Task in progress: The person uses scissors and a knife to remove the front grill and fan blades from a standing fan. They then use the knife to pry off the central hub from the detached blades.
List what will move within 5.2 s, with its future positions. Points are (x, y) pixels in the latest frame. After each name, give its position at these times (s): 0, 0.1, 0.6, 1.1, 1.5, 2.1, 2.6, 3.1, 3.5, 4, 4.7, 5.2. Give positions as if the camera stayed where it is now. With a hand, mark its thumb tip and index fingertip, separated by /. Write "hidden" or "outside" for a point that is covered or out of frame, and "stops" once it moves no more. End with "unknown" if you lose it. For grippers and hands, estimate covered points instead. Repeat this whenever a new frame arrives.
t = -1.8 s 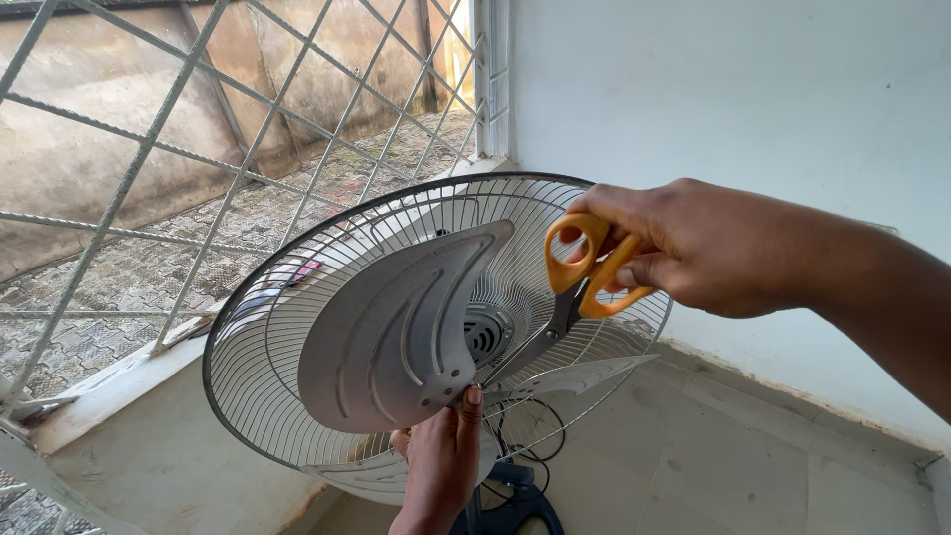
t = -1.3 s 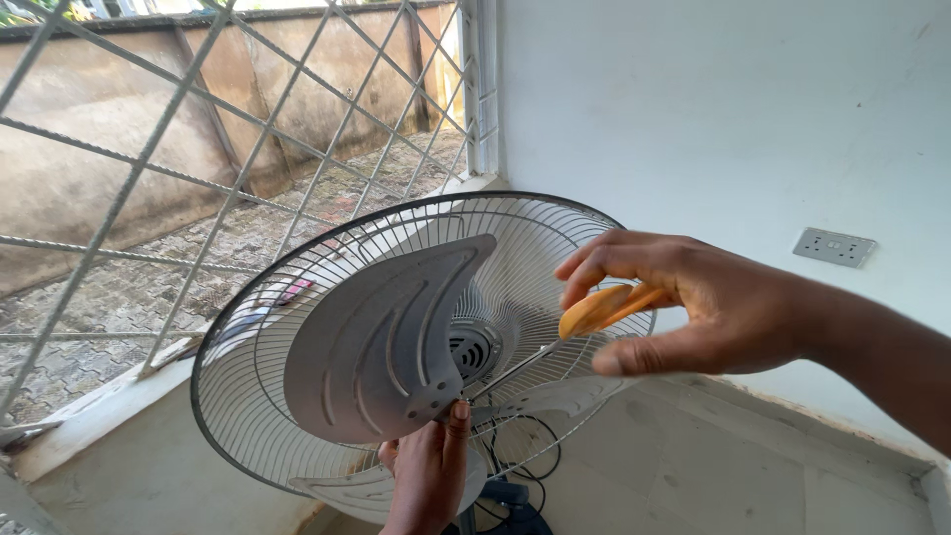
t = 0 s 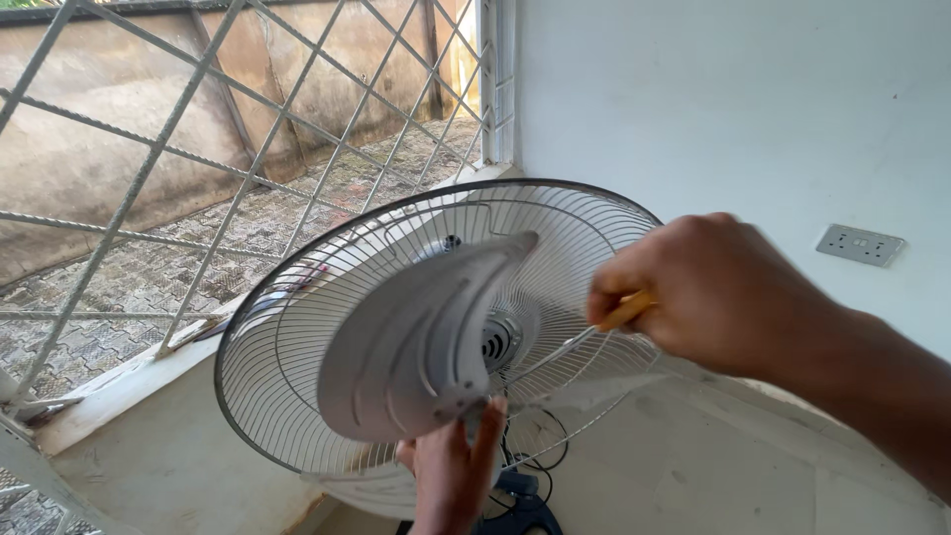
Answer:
orange-handled scissors: (597, 328) (630, 311) (593, 398) (595, 406) (565, 528) outside outside outside outside (62, 497) outside outside
three-bladed metal fan propeller: (473, 410) (474, 435) (433, 472) (389, 510) outside outside outside outside outside (3, 512) (126, 527) outside
left hand: (498, 409)/(490, 403) (502, 436)/(485, 421) (451, 464)/(447, 466) (364, 483)/(398, 509) outside outside outside outside outside (9, 507)/(25, 499) (107, 520)/outside outside
right hand: (609, 318)/(590, 315) (649, 308)/(637, 296) (654, 340)/(644, 329) (658, 345)/(633, 310) (445, 495)/(453, 498) outside outside outside outside (6, 497)/(17, 486) outside outside

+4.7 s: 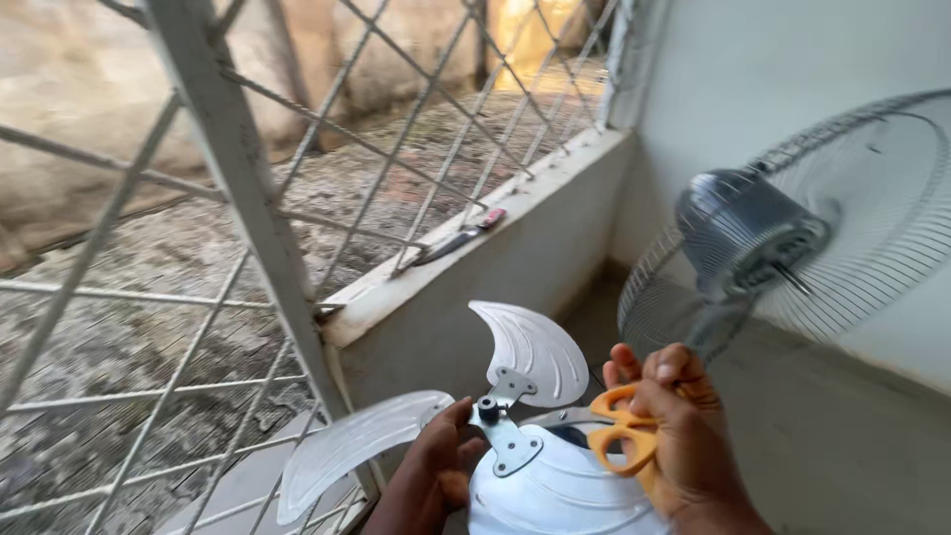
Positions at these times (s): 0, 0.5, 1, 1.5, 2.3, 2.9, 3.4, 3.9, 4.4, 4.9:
orange-handled scissors: (597, 424) (635, 498) (723, 472) (724, 422) (597, 485) (591, 481) (618, 447) (639, 406) (633, 480) (640, 475)
three-bladed metal fan propeller: (489, 410) (505, 414) (481, 396) (468, 410) (479, 382) (491, 366) (531, 369) (540, 386) (529, 368) (542, 363)
left hand: (469, 404)/(499, 416) (491, 394)/(524, 417) (460, 381)/(478, 390) (450, 395)/(464, 407) (479, 386)/(489, 407) (480, 368)/(516, 384) (519, 360)/(551, 385) (526, 384)/(545, 415) (508, 368)/(537, 383) (523, 363)/(554, 381)
right hand: (628, 397)/(659, 373) (700, 510)/(667, 459) (777, 511)/(730, 450) (741, 434)/(696, 433) (617, 529)/(590, 454) (616, 525)/(590, 445) outside/(619, 435) (767, 420)/(655, 407) (652, 522)/(614, 430) (649, 491)/(630, 408)

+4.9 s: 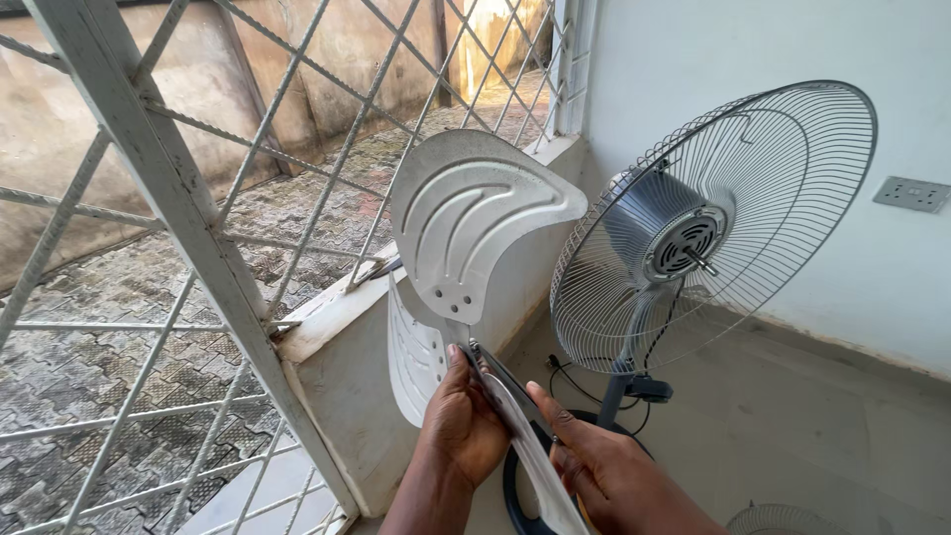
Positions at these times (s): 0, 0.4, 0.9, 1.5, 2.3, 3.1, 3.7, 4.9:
orange-handled scissors: (541, 431) (539, 390) (574, 435) (579, 447) (523, 359) (657, 370) (540, 418) (663, 376)
three-bladed metal fan propeller: (465, 346) (480, 351) (468, 343) (470, 347) (475, 337) (476, 378) (465, 357) (490, 360)
left hand: (449, 348)/(476, 361) (464, 348)/(496, 360) (458, 345)/(492, 351) (460, 340)/(481, 355) (463, 339)/(490, 355) (469, 375)/(498, 394) (453, 362)/(480, 373) (479, 359)/(503, 376)
right hand: (548, 444)/(531, 373) (603, 453)/(545, 371) (572, 434)/(533, 361) (568, 428)/(538, 360) (568, 398)/(526, 336) (591, 395)/(524, 364) (536, 425)/(512, 371) (591, 385)/(533, 361)

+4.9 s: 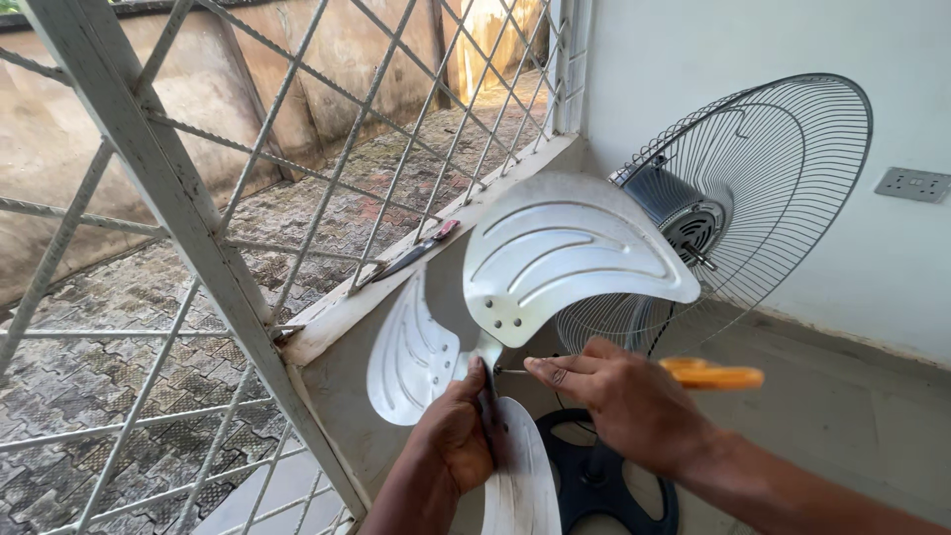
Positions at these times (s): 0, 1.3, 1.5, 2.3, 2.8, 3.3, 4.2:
orange-handled scissors: (654, 373) (651, 363) (686, 429) (620, 487) (675, 427) (675, 435) (694, 436)
three-bladed metal fan propeller: (484, 361) (476, 376) (471, 374) (480, 367) (484, 367) (486, 366) (504, 379)
left hand: (474, 360)/(498, 377) (477, 369)/(495, 393) (462, 373)/(491, 387) (472, 362)/(487, 374) (481, 366)/(492, 383) (477, 362)/(490, 380) (495, 374)/(508, 390)
right hand: (584, 383)/(525, 361) (572, 403)/(509, 375) (559, 394)/(524, 358) (542, 410)/(528, 392) (561, 408)/(528, 378) (543, 401)/(532, 379) (551, 403)/(541, 391)

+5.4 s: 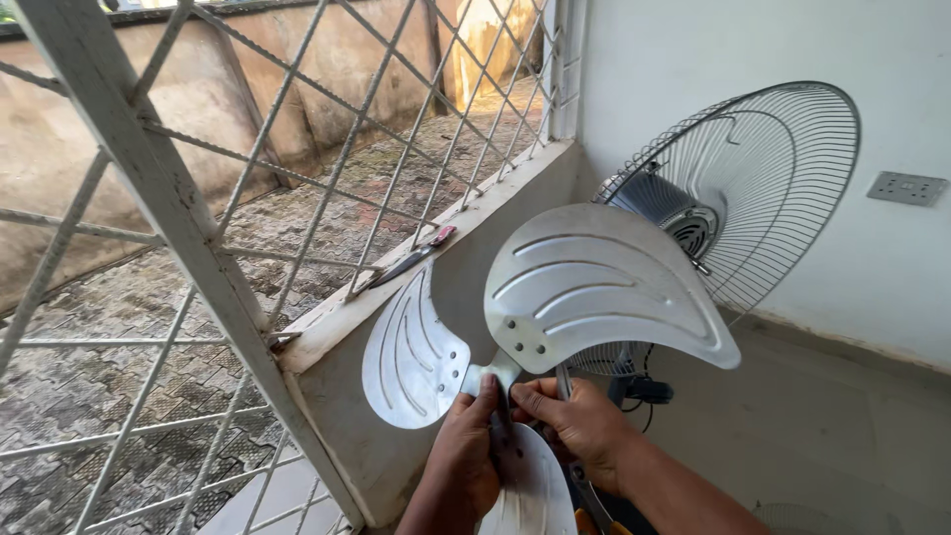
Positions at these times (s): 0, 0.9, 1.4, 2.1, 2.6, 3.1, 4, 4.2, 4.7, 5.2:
orange-handled scissors: (581, 479) (487, 460) (404, 437) (349, 302) (335, 301) (341, 311) stops
three-bladed metal fan propeller: (493, 379) (354, 421) (293, 443) (302, 453) (308, 485) (280, 481) (273, 459) (276, 434) (331, 376) (372, 360)
red-handled knife: (413, 257) (413, 257) (413, 257) (413, 257) (413, 257) (413, 257) (370, 260) (355, 280) (375, 361) (378, 361)
left hand: (485, 378)/(498, 388) (340, 419)/(373, 424) (282, 445)/(306, 445) (308, 451)/(324, 441) (302, 483)/(327, 478) (278, 484)/(303, 472) (271, 466)/(298, 457) (269, 430)/(302, 429) (315, 376)/(350, 377) (358, 362)/(391, 369)
right hand: (521, 393)/(521, 416) (456, 373)/(445, 388) (388, 429)/(399, 461) (360, 320)/(342, 319) (349, 322)/(329, 306) (420, 291)/(398, 271) (380, 258)/(383, 255) (366, 273)/(362, 253) (392, 392)/(392, 374) (431, 407)/(414, 367)

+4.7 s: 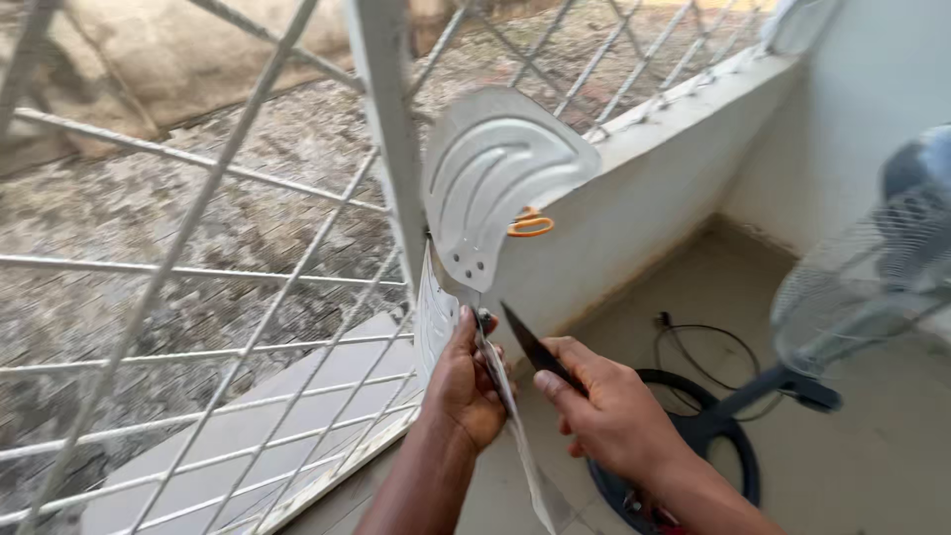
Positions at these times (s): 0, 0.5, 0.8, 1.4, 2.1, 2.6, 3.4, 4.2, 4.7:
three-bladed metal fan propeller: (477, 315) (527, 323) (533, 320) (552, 308) (567, 312) (550, 292) (548, 290) (539, 284) (544, 292)
red-handled knife: (572, 386) (577, 394) (592, 399) (594, 360) (912, 356) (643, 413) (702, 533) (790, 484) (828, 486)
left hand: (462, 309)/(494, 322) (512, 318)/(543, 342) (517, 321)/(546, 337) (548, 308)/(563, 332) (567, 297)/(569, 332) (536, 288)/(569, 302) (540, 292)/(555, 312) (537, 286)/(551, 293) (531, 296)/(548, 316)
right hand: (542, 376)/(543, 349) (588, 427)/(581, 368) (596, 427)/(593, 362) (607, 439)/(603, 393) (724, 343)/(633, 315) (623, 387)/(615, 325) (609, 398)/(591, 347) (631, 371)/(613, 327) (651, 376)/(602, 319)

